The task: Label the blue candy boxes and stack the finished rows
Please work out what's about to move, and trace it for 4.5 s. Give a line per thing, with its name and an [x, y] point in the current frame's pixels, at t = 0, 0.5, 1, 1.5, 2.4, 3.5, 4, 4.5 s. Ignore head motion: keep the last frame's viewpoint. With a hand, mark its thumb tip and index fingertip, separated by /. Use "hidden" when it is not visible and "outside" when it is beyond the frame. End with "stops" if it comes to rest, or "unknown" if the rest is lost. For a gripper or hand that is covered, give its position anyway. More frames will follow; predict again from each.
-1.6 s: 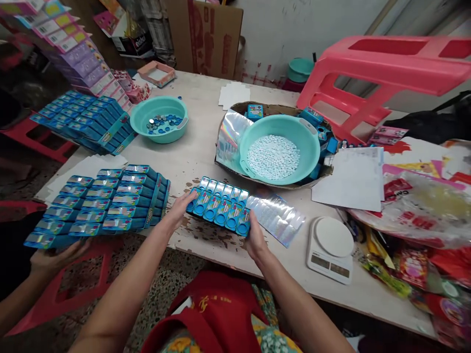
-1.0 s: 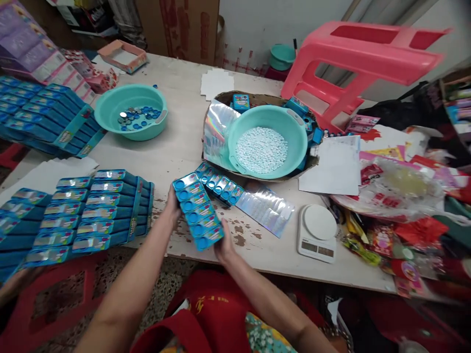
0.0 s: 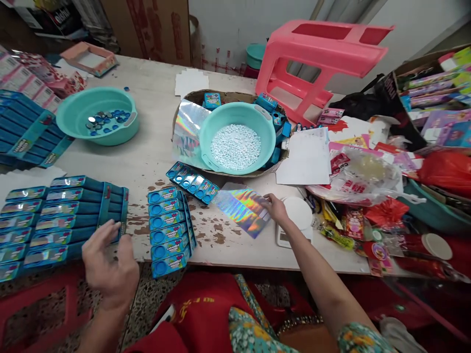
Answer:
holographic sticker sheet: [243, 209] [234, 242] [234, 245] [233, 230] [210, 257] [210, 257] [226, 244] [229, 244]
holographic label strip: hidden hidden hidden [265, 235] [156, 283] [168, 266] stops
left hand: [139, 240]/[115, 227] [251, 225]/[247, 228] [250, 224]/[246, 228] [248, 216]/[250, 215] [142, 287]/[144, 286] [170, 304]/[172, 291] [229, 239]/[232, 228] [229, 221]/[231, 220]
right hand: [264, 204]/[265, 200] [256, 232]/[252, 222] [258, 239]/[254, 226] [272, 239]/[271, 241] [161, 280]/[164, 281] [224, 243]/[228, 233] [236, 228]/[242, 223] [238, 233]/[236, 228]

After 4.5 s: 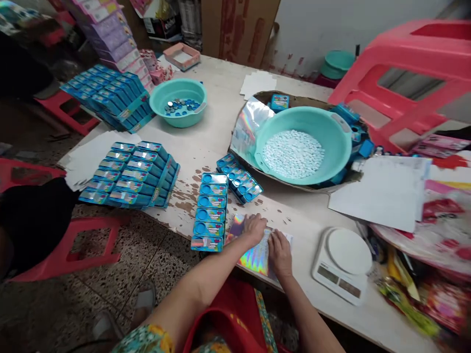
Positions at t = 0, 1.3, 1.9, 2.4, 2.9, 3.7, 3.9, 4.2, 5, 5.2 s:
holographic sticker sheet: [258, 247] [244, 255] [244, 255] [244, 255] [244, 255] [244, 255] [244, 255] [244, 255] [253, 248] [259, 248]
holographic label strip: hidden [220, 237] [224, 244] [221, 238] [220, 253] [193, 229] [194, 230] [201, 226] stops
left hand: [263, 225]/[264, 225] [213, 241]/[210, 236] [208, 242]/[215, 247] [188, 245]/[195, 238] [205, 254]/[207, 251] [180, 229]/[179, 234] [182, 229]/[180, 234] [191, 226]/[188, 232] [229, 289]/[236, 290] [258, 245]/[262, 235]
right hand: [270, 241]/[268, 234] [228, 242]/[233, 246] [231, 246]/[238, 251] [232, 254]/[239, 257] [220, 260]/[229, 263] [198, 229]/[203, 234] [200, 228]/[203, 234] [210, 228]/[209, 227] [269, 239]/[273, 229] [268, 235]/[275, 222]

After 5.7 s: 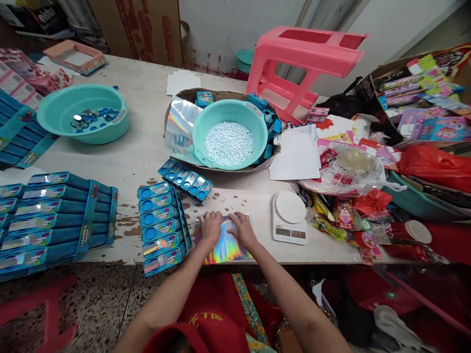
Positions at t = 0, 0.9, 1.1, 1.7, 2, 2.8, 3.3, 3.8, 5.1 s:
holographic sticker sheet: [226, 240] [217, 246] [217, 246] [217, 246] [217, 246] [226, 241] stops
holographic label strip: hidden [243, 244] [204, 250] [153, 233] stops
left hand: [221, 221]/[221, 217] [239, 248]/[240, 249] [192, 256]/[196, 261] [139, 240]/[143, 236] [136, 260]/[145, 241] [218, 220]/[220, 220] stops
right hand: [229, 230]/[229, 215] [246, 243]/[248, 243] [206, 249]/[210, 249] [156, 232]/[165, 226] [170, 227]/[176, 217] [225, 230]/[225, 217] [225, 227]/[226, 214] [229, 227]/[229, 226] [242, 225]/[241, 228]

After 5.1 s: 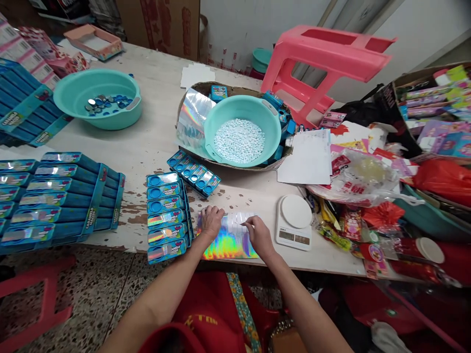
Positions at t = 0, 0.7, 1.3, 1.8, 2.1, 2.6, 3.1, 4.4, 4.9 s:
holographic label strip: [245, 225] [211, 231] [158, 208] stops
left hand: [222, 216]/[223, 215] [197, 238]/[201, 240] [139, 209]/[142, 207] [132, 238]/[142, 221] [209, 271]/[218, 265] [218, 215]/[219, 214] [217, 214]/[220, 216] [213, 217]/[214, 216] [214, 219]/[213, 217]
right hand: [247, 223]/[246, 226] [219, 227]/[218, 231] [162, 205]/[164, 209] [173, 200]/[184, 194] [225, 217]/[229, 207] [224, 225]/[225, 210] [235, 224]/[234, 226] [244, 216]/[254, 210] [218, 226]/[220, 211]

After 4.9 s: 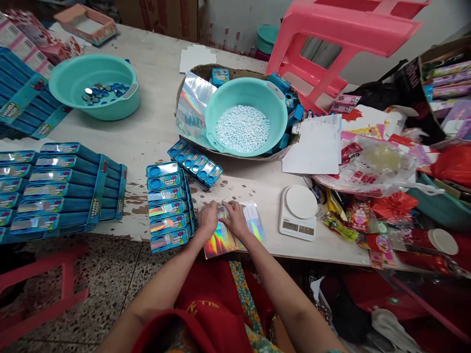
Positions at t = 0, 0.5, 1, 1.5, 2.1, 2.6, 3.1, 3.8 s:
holographic label strip: hidden hidden [237, 218] [223, 218] [151, 186] [160, 183] stops
left hand: [216, 209]/[216, 208] [218, 210]/[221, 207] [221, 205]/[227, 203] [217, 217]/[219, 222] [137, 186]/[140, 185] [141, 198]/[139, 200] [215, 233]/[218, 226] [213, 220]/[216, 210]
right hand: [221, 216]/[223, 202] [228, 219]/[223, 208] [242, 216]/[240, 218] [229, 213]/[232, 215] [159, 180]/[161, 183] [193, 176]/[196, 173] [219, 214]/[220, 201] [227, 214]/[225, 215]

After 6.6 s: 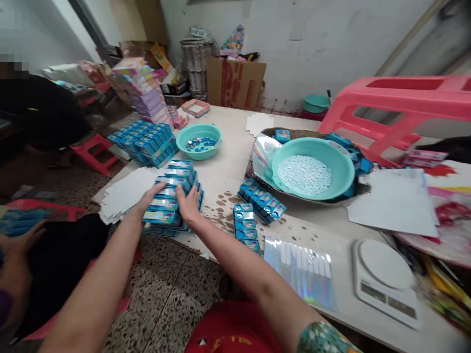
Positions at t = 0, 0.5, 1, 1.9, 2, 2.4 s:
holographic label strip: hidden hidden hidden [310, 256] [309, 257] [272, 260]
left hand: [168, 183]/[176, 186] [246, 244]/[248, 235] [280, 241]/[277, 242] [280, 237]/[278, 236] [289, 234]/[291, 232] [272, 260]/[271, 269]
right hand: [178, 188]/[195, 184] [281, 245]/[283, 236] [284, 249]/[285, 240] [317, 258]/[315, 260] [321, 259]/[320, 261] [278, 257]/[278, 260]

